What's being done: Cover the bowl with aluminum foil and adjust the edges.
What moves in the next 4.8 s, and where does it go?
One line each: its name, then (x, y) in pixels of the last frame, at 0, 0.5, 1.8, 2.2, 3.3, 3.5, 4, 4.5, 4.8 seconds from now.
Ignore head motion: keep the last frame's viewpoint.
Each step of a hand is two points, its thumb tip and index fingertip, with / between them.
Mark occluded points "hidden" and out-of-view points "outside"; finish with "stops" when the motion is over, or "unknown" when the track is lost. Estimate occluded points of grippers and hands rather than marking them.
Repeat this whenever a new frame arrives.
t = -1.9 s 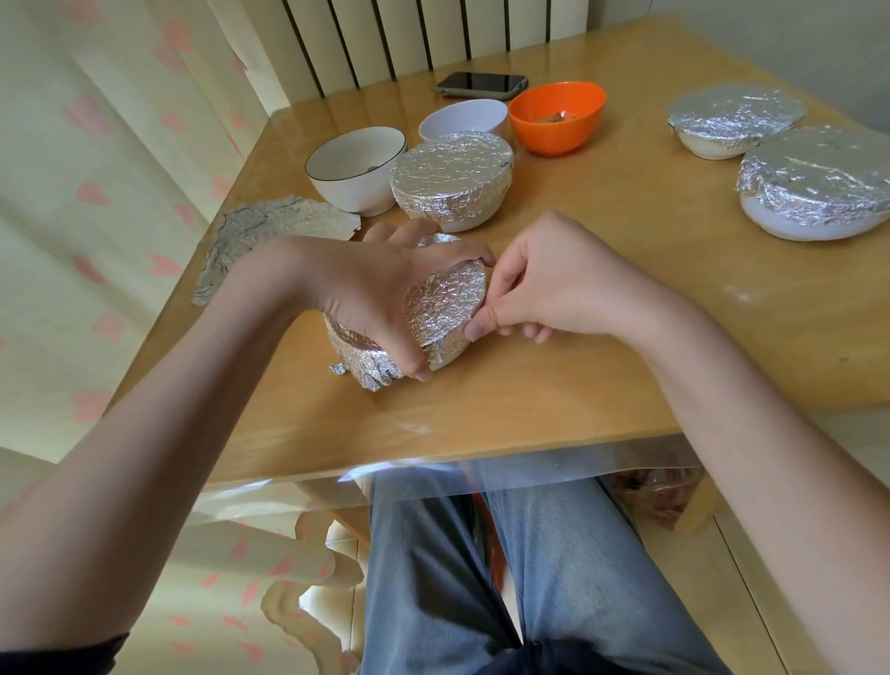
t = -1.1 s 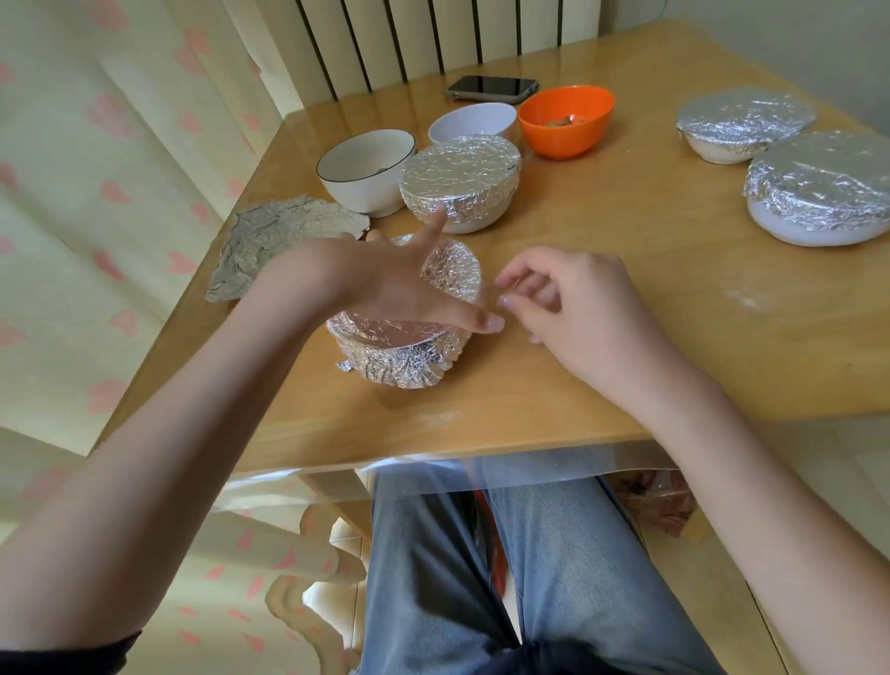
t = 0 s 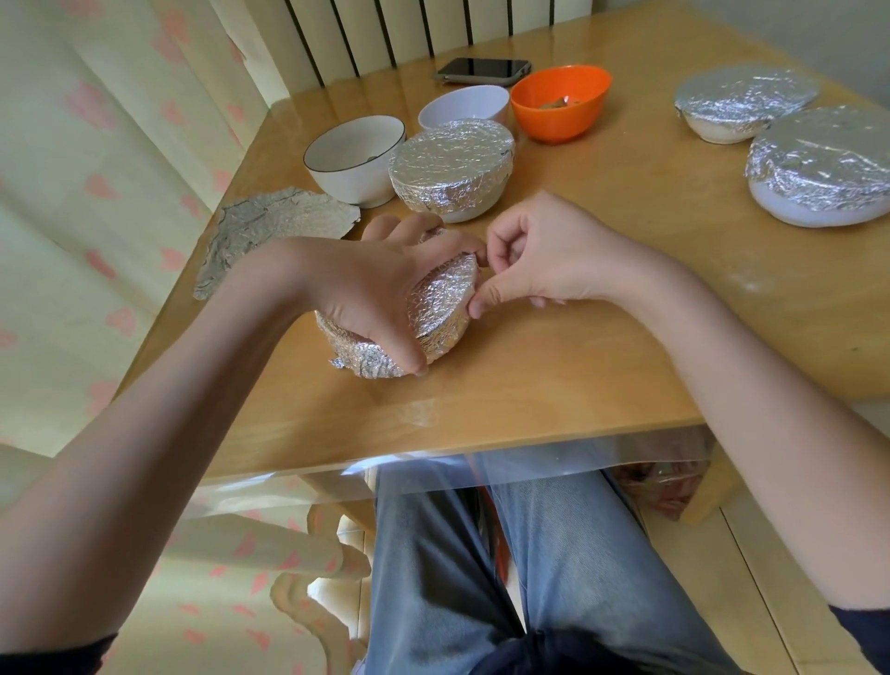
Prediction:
foil-covered white bowl: (398, 303) (394, 307) (396, 308) (394, 306) (395, 306) (393, 306) (378, 320) stops
left hand: (421, 383)/(491, 253) (449, 372)/(471, 237) (413, 396)/(500, 273) (419, 393)/(496, 273) (417, 388)/(492, 271) (415, 386)/(494, 270) (432, 404)/(459, 202) (398, 410)/(473, 267) (400, 412)/(471, 265)
right hand: (459, 314)/(505, 281) (472, 290)/(492, 275) (447, 339)/(476, 325) (456, 348)/(484, 308) (456, 332)/(492, 296) (456, 320)/(500, 275) (434, 390)/(469, 328) (438, 356)/(470, 336) (450, 335)/(487, 308)

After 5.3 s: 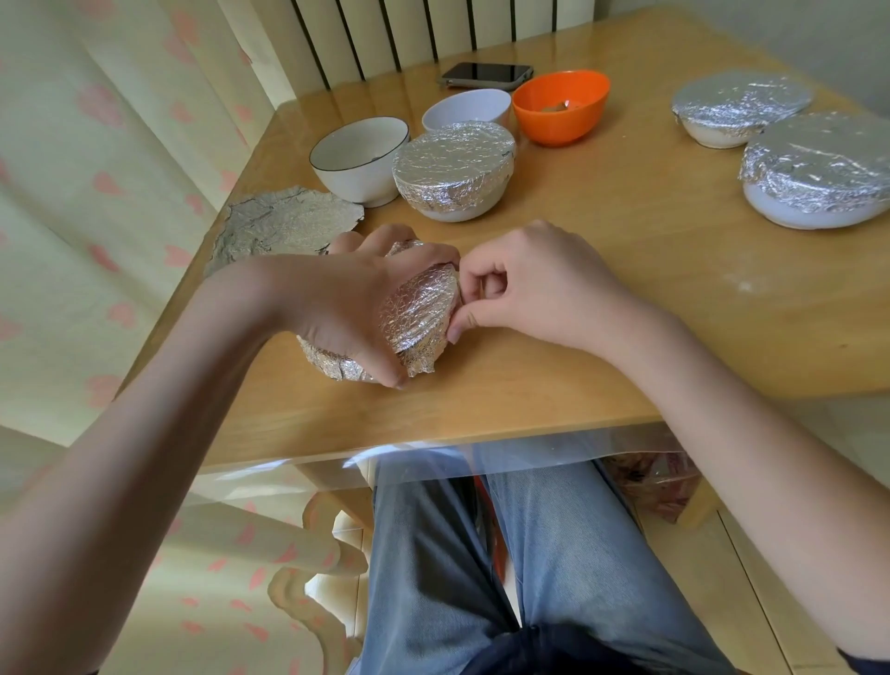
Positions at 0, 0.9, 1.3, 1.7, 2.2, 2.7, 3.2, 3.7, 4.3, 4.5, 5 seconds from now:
foil-covered white bowl: (380, 312) (371, 317) (369, 318) (371, 320) (373, 319) (370, 315) (369, 316) (367, 320) (367, 320) (366, 319) (355, 327)
left hand: (401, 397)/(466, 257) (433, 385)/(439, 249) (391, 430)/(473, 263) (391, 421)/(463, 274) (390, 423)/(472, 263) (394, 415)/(463, 258) (398, 414)/(462, 269) (390, 415)/(459, 273) (389, 414)/(457, 277) (389, 409)/(456, 278) (411, 423)/(450, 238)
right hand: (438, 331)/(476, 309) (516, 332)/(492, 303) (416, 365)/(452, 305) (435, 351)/(457, 304) (437, 342)/(459, 322) (452, 302)/(491, 285) (441, 300)/(469, 272) (421, 356)/(458, 331) (422, 334)/(469, 309) (423, 310)/(462, 310) (404, 384)/(452, 342)

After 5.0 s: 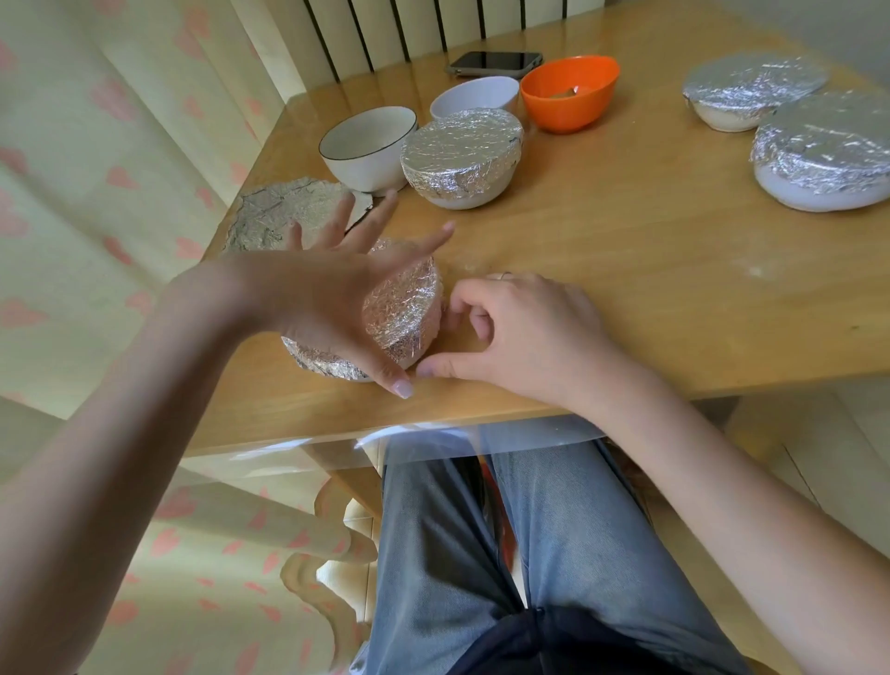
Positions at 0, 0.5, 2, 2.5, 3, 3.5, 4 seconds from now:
foil-covered white bowl: (363, 309) (363, 310) (353, 315) (350, 316) (344, 319) (345, 318) (354, 316)
left hand: (417, 401)/(456, 222) (414, 399)/(460, 255) (394, 414)/(452, 250) (411, 387)/(434, 251) (344, 419)/(425, 245) (334, 432)/(411, 235) (236, 264)/(312, 263)
right hand: (411, 365)/(458, 325) (423, 350)/(457, 336) (405, 352)/(445, 329) (414, 334)/(464, 310) (363, 372)/(434, 349) (400, 377)/(448, 340) (334, 214)/(352, 248)

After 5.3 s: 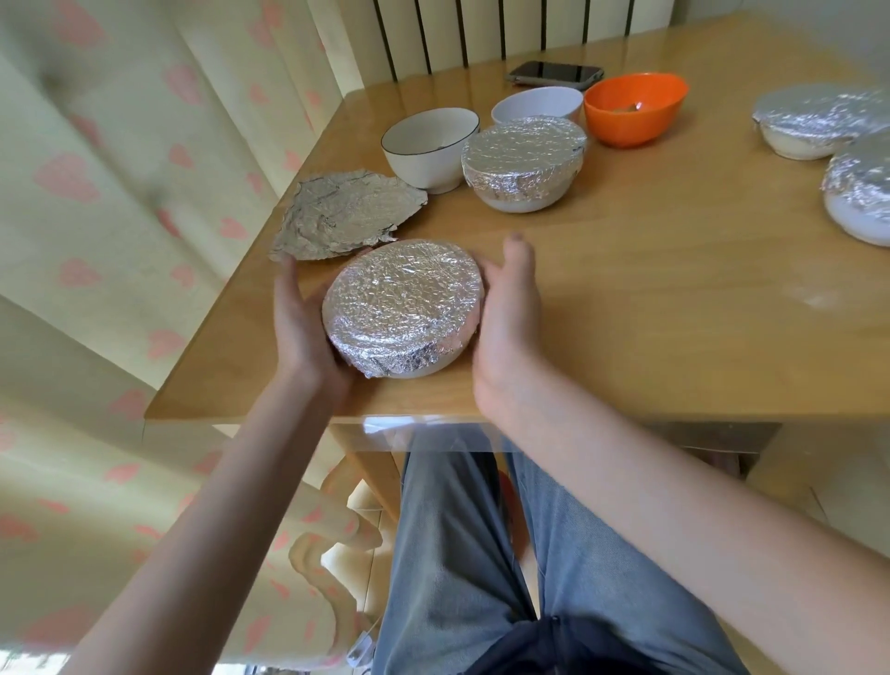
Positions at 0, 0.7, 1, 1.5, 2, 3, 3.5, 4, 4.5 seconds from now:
foil-covered white bowl: (403, 306) (412, 300) (414, 298) (414, 299) (403, 302) (393, 299) (396, 299) (393, 300) (384, 300)
left hand: (291, 250)/(377, 266) (406, 392)/(472, 207) (415, 389)/(508, 267) (421, 384)/(504, 270) (415, 392)/(491, 254) (409, 392)/(494, 257) (406, 386)/(488, 260) (406, 382)/(490, 263) (425, 367)/(466, 241)
right hand: (500, 235)/(448, 256) (475, 365)/(494, 335) (454, 331)/(487, 321) (465, 323)/(516, 309) (426, 349)/(480, 324) (416, 355)/(468, 324) (437, 360)/(502, 315) (451, 349)/(506, 318) (455, 346)/(514, 321)

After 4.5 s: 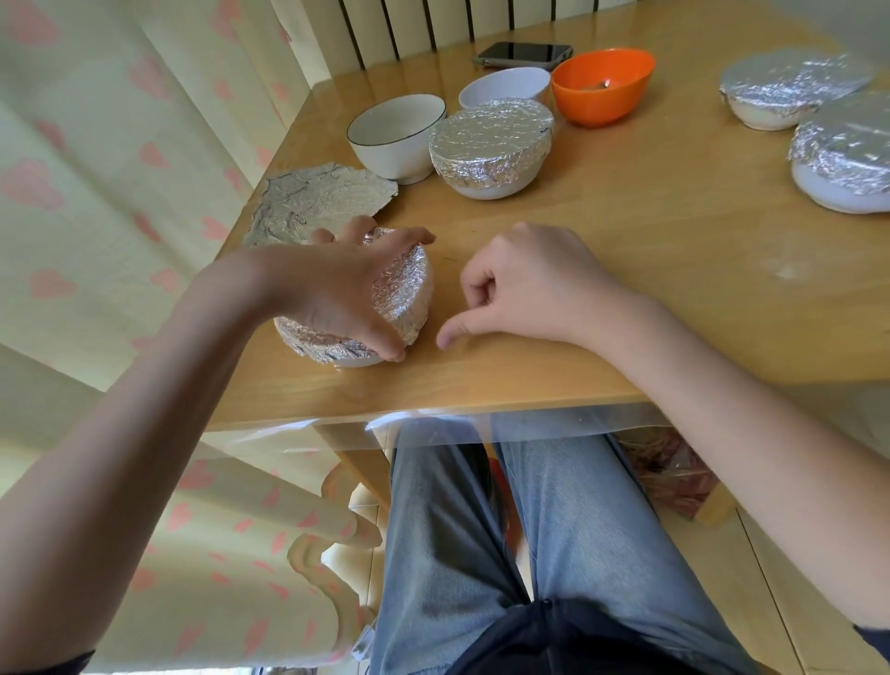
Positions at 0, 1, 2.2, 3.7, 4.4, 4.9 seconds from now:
left hand: (400, 362)/(435, 231) (400, 367)/(431, 232) (349, 240)/(346, 155) (371, 386)/(459, 268) stops
right hand: (427, 339)/(488, 310) (400, 337)/(461, 316) (421, 341)/(457, 326) (389, 347)/(428, 321) (399, 333)/(437, 279) (391, 345)/(430, 272)

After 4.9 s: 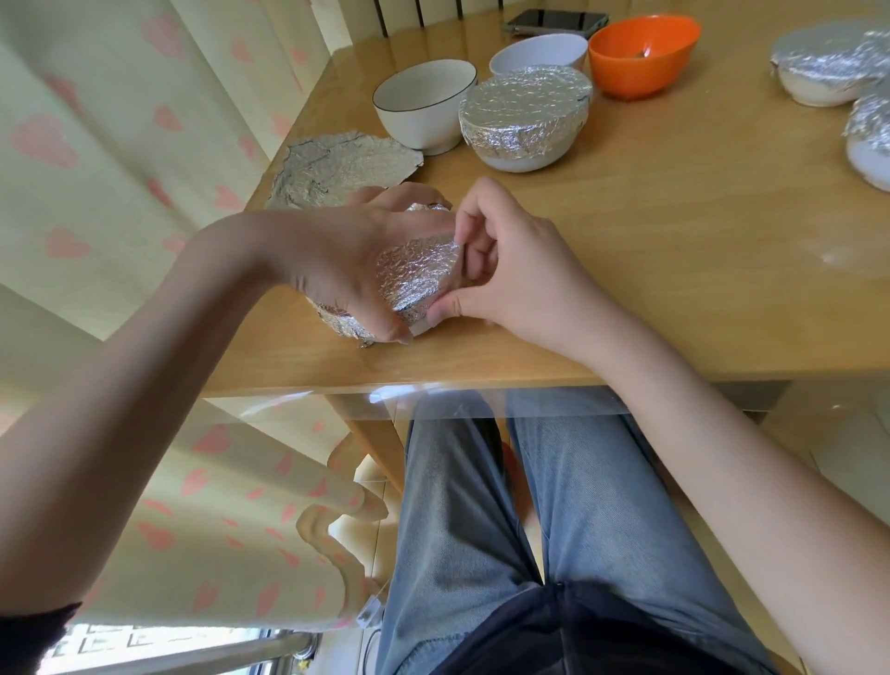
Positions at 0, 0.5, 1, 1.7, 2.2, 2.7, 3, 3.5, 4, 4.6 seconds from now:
left hand: (406, 356)/(495, 239) (409, 351)/(481, 232) (411, 349)/(440, 159) (422, 329)/(447, 202) (419, 331)/(446, 203) (438, 314)/(434, 200) (430, 347)/(439, 166) (412, 355)/(465, 211) (409, 346)/(456, 208) (401, 347)/(458, 220)
right hand: (420, 314)/(462, 241) (419, 293)/(461, 236) (451, 313)/(484, 301) (421, 305)/(458, 284) (422, 300)/(470, 273) (426, 272)/(460, 261) (432, 313)/(462, 278) (432, 296)/(459, 281) (433, 299)/(470, 279) (459, 309)/(494, 282)

